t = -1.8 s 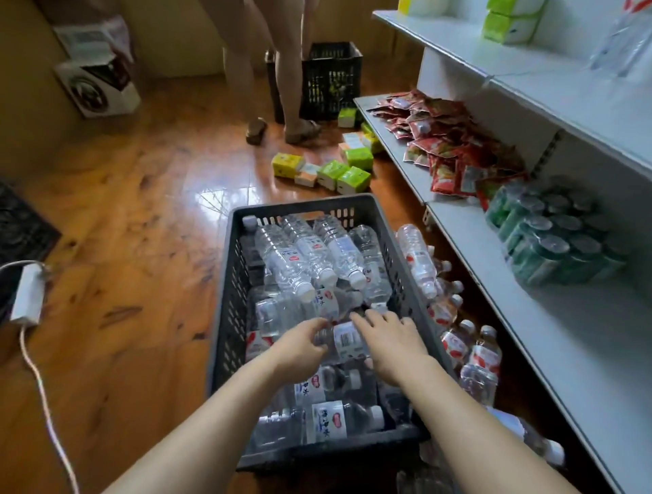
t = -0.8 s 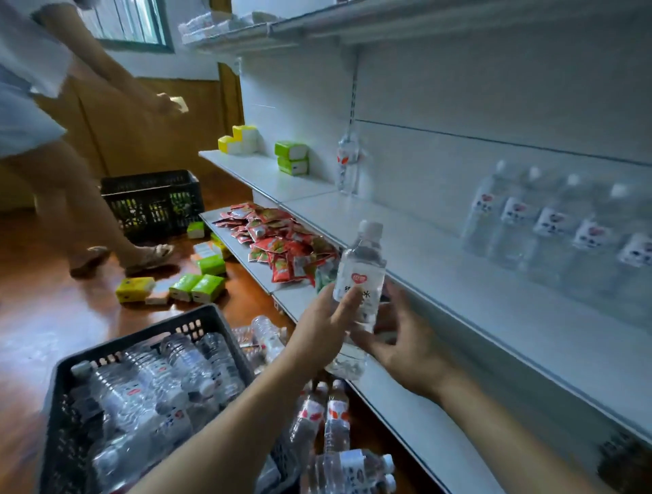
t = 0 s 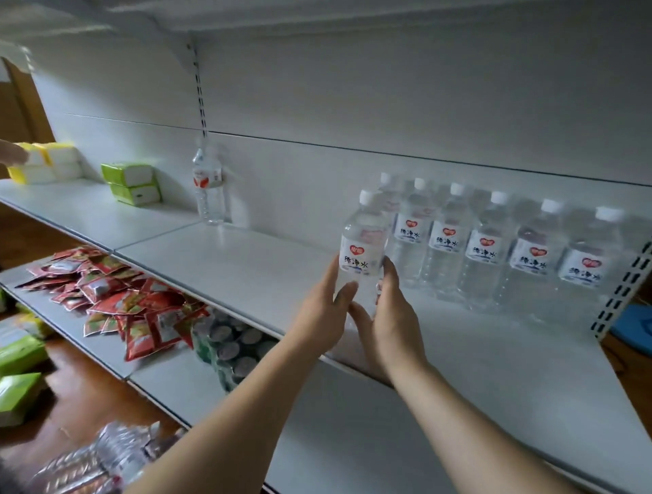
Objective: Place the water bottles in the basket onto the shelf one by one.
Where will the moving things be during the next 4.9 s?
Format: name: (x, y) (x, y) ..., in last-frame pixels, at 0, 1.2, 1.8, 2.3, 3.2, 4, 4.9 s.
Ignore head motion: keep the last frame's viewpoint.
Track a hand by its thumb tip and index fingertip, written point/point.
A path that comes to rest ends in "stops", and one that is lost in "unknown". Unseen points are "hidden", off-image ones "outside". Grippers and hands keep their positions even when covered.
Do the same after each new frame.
clear water bottle with heart label: (363, 255) (366, 230) stops
clear water bottle with heart label: outside outside outside outside outside (410, 272) (406, 236)
left hand: (357, 281)/(351, 250) (299, 299)/(292, 278) outside outside (265, 489)/(224, 454) (419, 286)/(405, 254) (376, 287)/(359, 261)
right hand: (348, 301)/(384, 255) (313, 320)/(321, 300) outside outside outside/(267, 436) (392, 321)/(430, 274) (393, 291)/(422, 268)

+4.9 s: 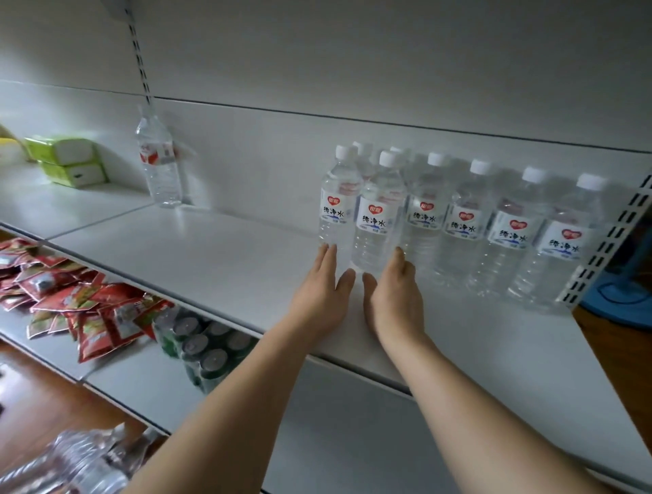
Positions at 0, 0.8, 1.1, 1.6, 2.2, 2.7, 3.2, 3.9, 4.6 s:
clear water bottle with heart label: outside outside outside outside outside (310, 414) (448, 277) (425, 231) (423, 225)
left hand: (350, 269)/(332, 242) outside outside outside outside (366, 394)/(279, 342) (485, 280)/(430, 244) (397, 278)/(379, 240) (387, 284)/(372, 259)
right hand: (369, 272)/(398, 247) outside outside outside outside (334, 444)/(353, 314) (417, 338)/(473, 255) (410, 277)/(448, 240) (403, 308)/(429, 278)

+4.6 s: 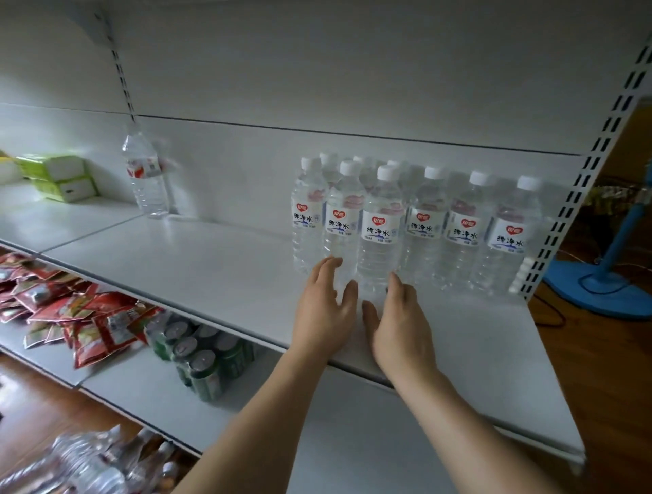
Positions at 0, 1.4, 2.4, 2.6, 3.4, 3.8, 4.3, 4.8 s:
clear water bottle with heart label: hidden outside outside outside (444, 286) (458, 274) (427, 247) (422, 233)
left hand: (351, 281)/(339, 259) outside outside outside (464, 277)/(403, 255) (456, 294)/(436, 260) (405, 280)/(393, 245) (394, 286)/(391, 256)
right hand: (367, 303)/(391, 275) outside outside outside (421, 373)/(506, 248) (446, 329)/(500, 256) (416, 291)/(456, 244) (412, 276)/(446, 242)

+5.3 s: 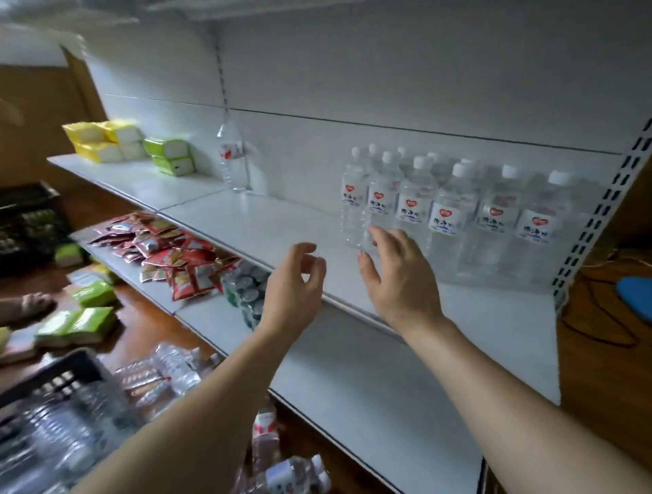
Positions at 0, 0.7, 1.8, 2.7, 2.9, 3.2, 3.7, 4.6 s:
clear water bottle with heart label: hidden outside (46, 401) (466, 243) (479, 262) (491, 250) (496, 231) (501, 228)
left hand: (319, 259)/(317, 247) outside (91, 419)/(68, 383) (460, 228)/(455, 228) (472, 259)/(470, 257) (463, 284)/(443, 255) (462, 286)/(452, 257) (236, 302)/(231, 286)
right hand: (363, 253)/(371, 233) (19, 443)/(38, 403) (34, 386)/(74, 356) (438, 296)/(503, 232) (455, 307)/(513, 252) (466, 289)/(523, 246) (472, 269)/(515, 238) (277, 303)/(284, 284)

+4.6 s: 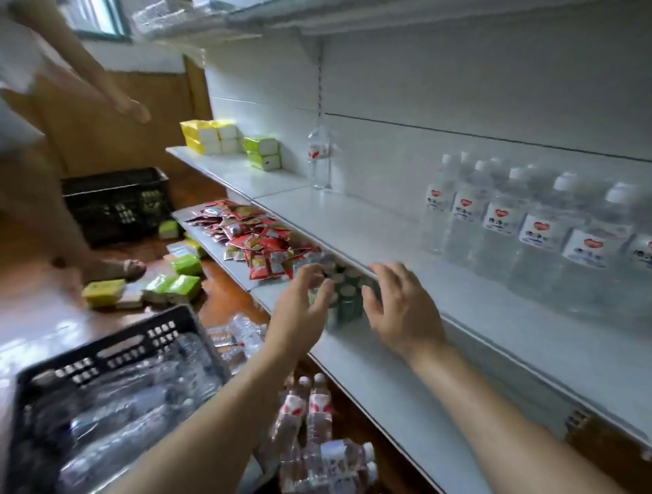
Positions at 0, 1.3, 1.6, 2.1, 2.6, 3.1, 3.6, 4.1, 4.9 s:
clear water bottle with heart label: hidden (147, 427) (190, 369) (374, 282) (599, 291) outside outside stops
left hand: (330, 280)/(325, 266) (159, 445)/(131, 424) (209, 382)/(182, 375) (386, 288)/(363, 268) (609, 301)/(598, 280) (587, 308)/(572, 271) (583, 306)/(573, 275) (445, 299)/(435, 286) (112, 487)/(130, 466)
right hand: (366, 286)/(372, 272) (175, 417)/(150, 403) (225, 382)/(193, 345) (378, 306)/(411, 241) (570, 322)/outside (616, 308)/outside (615, 315)/outside (470, 305)/(472, 284) (156, 472)/(161, 452)

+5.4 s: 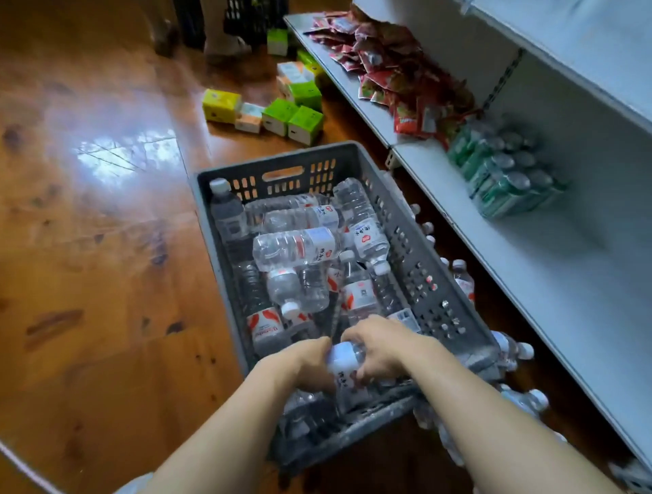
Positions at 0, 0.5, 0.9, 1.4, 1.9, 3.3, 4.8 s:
clear water bottle with heart label: (341, 365) (439, 264) (646, 181) outside outside hidden outside
clear water bottle with heart label: (297, 247) (297, 247) (297, 247) hidden hidden (290, 245) outside
left hand: (336, 388)/(335, 355) (468, 257)/(455, 260) outside outside outside (331, 247)/(330, 230) outside
right hand: (356, 382)/(346, 348) (480, 237)/(498, 190) outside outside outside (365, 268)/(368, 240) outside

